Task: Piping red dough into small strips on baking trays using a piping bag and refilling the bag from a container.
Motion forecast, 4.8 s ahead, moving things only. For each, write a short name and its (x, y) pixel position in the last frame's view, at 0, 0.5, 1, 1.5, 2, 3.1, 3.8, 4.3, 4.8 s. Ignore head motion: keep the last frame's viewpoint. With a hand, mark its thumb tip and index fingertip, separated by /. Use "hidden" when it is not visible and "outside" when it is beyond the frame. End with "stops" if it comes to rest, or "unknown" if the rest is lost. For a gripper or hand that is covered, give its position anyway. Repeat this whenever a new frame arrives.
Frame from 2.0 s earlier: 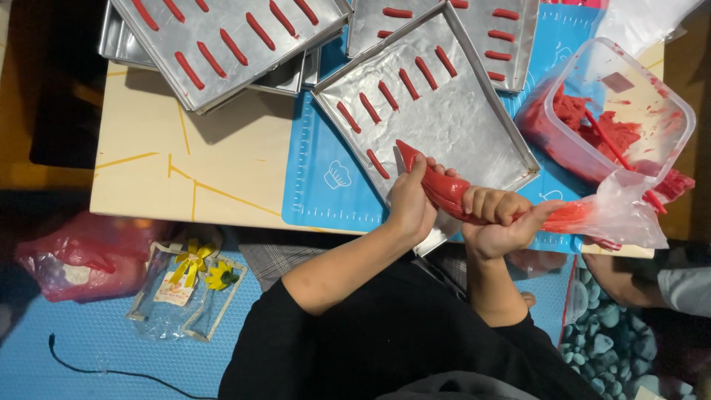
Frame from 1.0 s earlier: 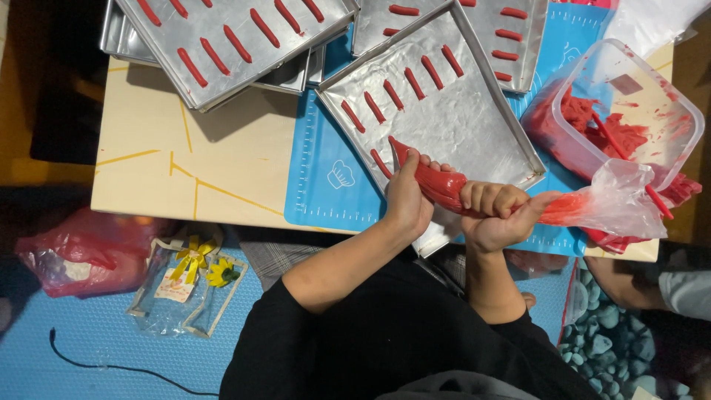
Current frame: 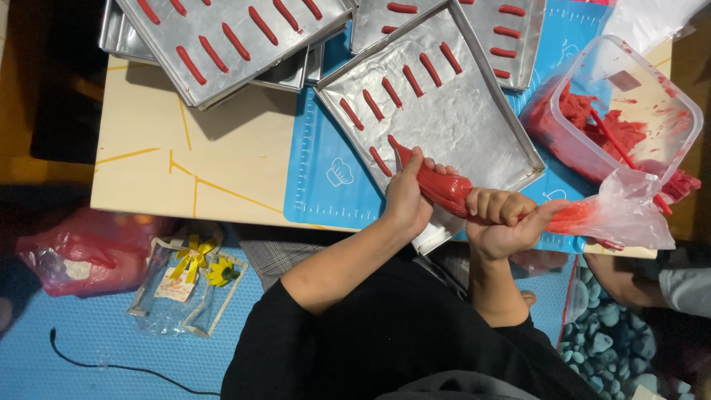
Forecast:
piping bag of red dough: (457, 196) (460, 200) (464, 207) (467, 212) (467, 212) (473, 208) (481, 219) (491, 223) (459, 190)
metal baking tray with two rows of red strips: (430, 124) (430, 124) (430, 124) (430, 124) (430, 124) (430, 124) (434, 129) (447, 123) (451, 124)
left hand: (414, 149)/(427, 163) (414, 150)/(430, 169) (417, 154)/(435, 176) (422, 159)/(437, 180) (424, 162)/(436, 181) (425, 167)/(440, 177) (466, 190)/(462, 181) (490, 196)/(473, 173) (463, 153)/(445, 141)
right hand: (567, 215)/(514, 229) (571, 221)/(518, 236) (575, 232)/(521, 244) (577, 239)/(524, 251) (577, 240)/(524, 252) (598, 217)/(537, 239) (486, 226)/(489, 205) (475, 223)/(490, 211) (467, 205)/(475, 201)

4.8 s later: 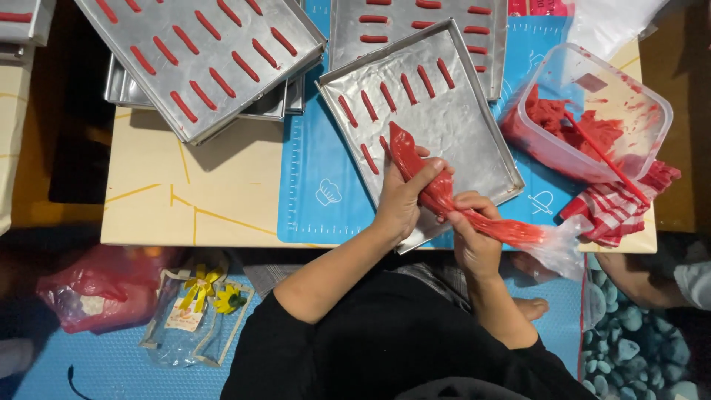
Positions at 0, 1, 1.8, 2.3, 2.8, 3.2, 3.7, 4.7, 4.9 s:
piping bag of red dough: (442, 198) (449, 166) (421, 154) (423, 146) (433, 164) (438, 170) (470, 186) (451, 188) (451, 187)
left hand: (440, 161)/(424, 152) (436, 147)/(436, 140) (450, 144)/(441, 179) (453, 142)/(447, 160) (449, 131)/(439, 141) (450, 121)/(437, 128) (471, 155)/(473, 165) (453, 152)/(451, 170) (452, 148)/(450, 169)
right hand: (453, 212)/(461, 207) (485, 189)/(464, 193) (542, 190)/(509, 227) (540, 202)/(511, 238) (540, 207)/(510, 243) (552, 223)/(518, 256) (553, 221)/(495, 229) (529, 195)/(487, 223) (530, 194)/(487, 222)

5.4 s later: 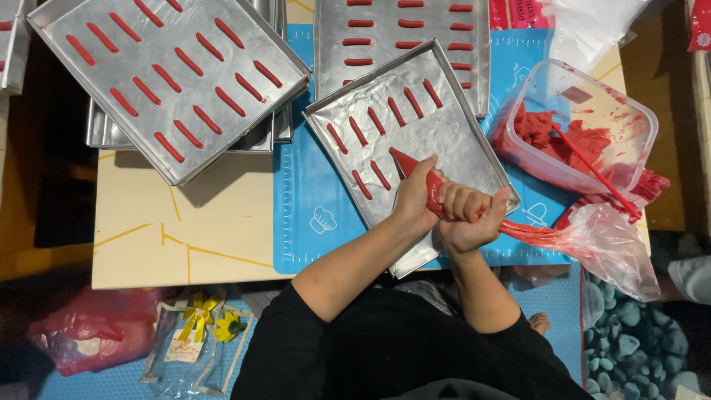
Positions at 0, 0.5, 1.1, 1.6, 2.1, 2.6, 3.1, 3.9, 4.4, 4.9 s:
piping bag of red dough: (437, 193) (437, 196) (438, 199) (439, 200) (440, 202) (440, 206) (441, 209) (455, 199) (465, 192) (488, 191)
left hand: (435, 156)/(434, 175) (429, 155)/(433, 174) (428, 157)/(435, 176) (425, 160)/(433, 181) (427, 163)/(434, 184) (427, 167)/(432, 189) (428, 171)/(434, 192) (439, 169)/(445, 181) (441, 175)/(445, 178) (450, 244)/(460, 230)
right hand: (515, 195)/(477, 225) (517, 198)/(478, 229) (521, 203)/(480, 233) (523, 209)/(482, 237) (525, 211)/(484, 239) (524, 214)/(484, 241) (525, 215)/(484, 243) (546, 182)/(498, 216) (557, 161)/(508, 196) (602, 191)/(546, 213)

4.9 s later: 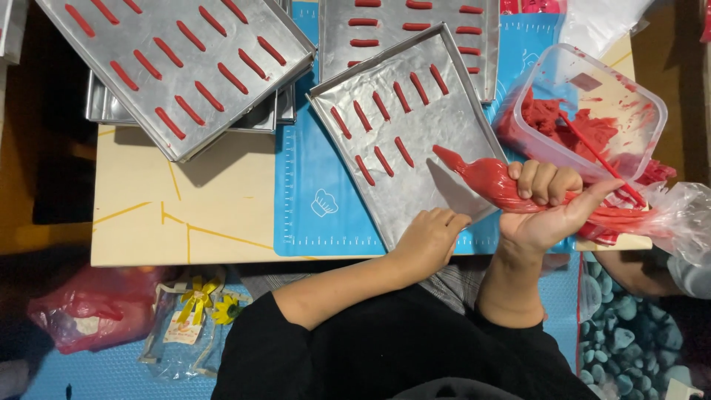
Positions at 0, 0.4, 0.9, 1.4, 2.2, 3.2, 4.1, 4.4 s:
piping bag of red dough: (500, 186) (500, 181) (466, 173) (460, 175) (459, 178) (460, 183) (463, 192) (463, 196)
left hand: (456, 237)/(467, 223) (464, 198)/(465, 186) (443, 129)/(444, 139) (441, 129)/(442, 141) (439, 127)/(450, 142) (440, 137)/(449, 148) (442, 147)/(452, 161) (443, 150)/(454, 164)
right hand: (621, 190)/(559, 210) (612, 198)/(552, 214) (562, 188)/(508, 203) (553, 191)/(503, 209) (549, 194)/(501, 212) (553, 200)/(503, 218) (556, 216)/(505, 231) (557, 220)/(506, 235)

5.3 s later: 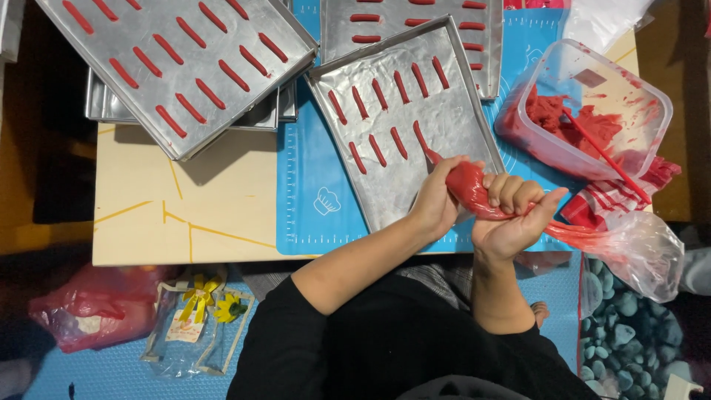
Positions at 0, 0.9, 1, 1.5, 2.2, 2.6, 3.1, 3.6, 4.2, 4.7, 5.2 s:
piping bag of red dough: (474, 192) (490, 196) (491, 194) (491, 177) (484, 167) (485, 167) (485, 173) (488, 182) (491, 191) (492, 194) (494, 184)
left hand: (464, 156)/(471, 160) (456, 161)/(480, 159) (455, 157)/(478, 156) (464, 132)/(481, 132) (452, 120)/(468, 127) (452, 123)/(467, 129) (455, 128)/(468, 132) (456, 135)/(472, 145) (458, 143)/(475, 154) (459, 146)/(475, 156) (457, 166)/(481, 171)
right hand: (569, 195)/(520, 218) (598, 215)/(542, 230) (596, 216)/(540, 233) (595, 202)/(541, 217) (580, 181)/(530, 201) (579, 181)/(531, 202) (584, 186)/(533, 208) (586, 199)/(537, 218) (588, 210)/(539, 227) (591, 211)/(540, 229) (605, 176)/(550, 204)

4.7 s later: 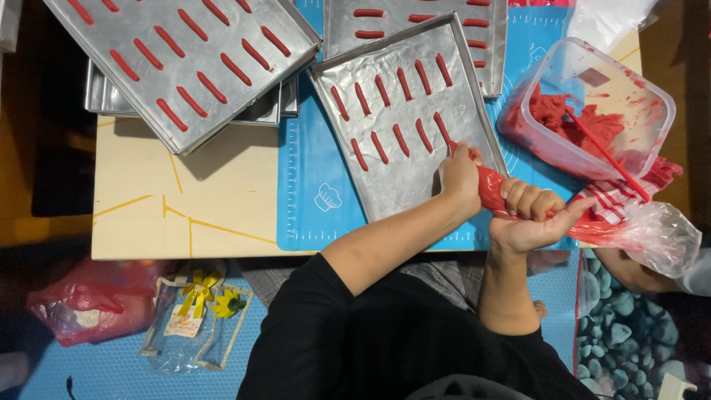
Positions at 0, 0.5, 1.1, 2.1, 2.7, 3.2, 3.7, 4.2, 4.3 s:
piping bag of red dough: (494, 190) (497, 180) (517, 178) (498, 166) (491, 163) (509, 183) (500, 166) stops
left hand: (461, 142)/(477, 152) (459, 162)/(482, 167) (448, 228)/(454, 222) (516, 135)/(509, 151) (491, 109)/(492, 132) (501, 110)/(502, 135) (494, 117)/(493, 132) stops
right hand: (595, 208)/(542, 226) (610, 173)/(553, 201) (640, 165)/(574, 194) (593, 207)/(535, 223) (584, 202)/(528, 221) (575, 213)/(541, 222) (592, 196)/(531, 209) stops

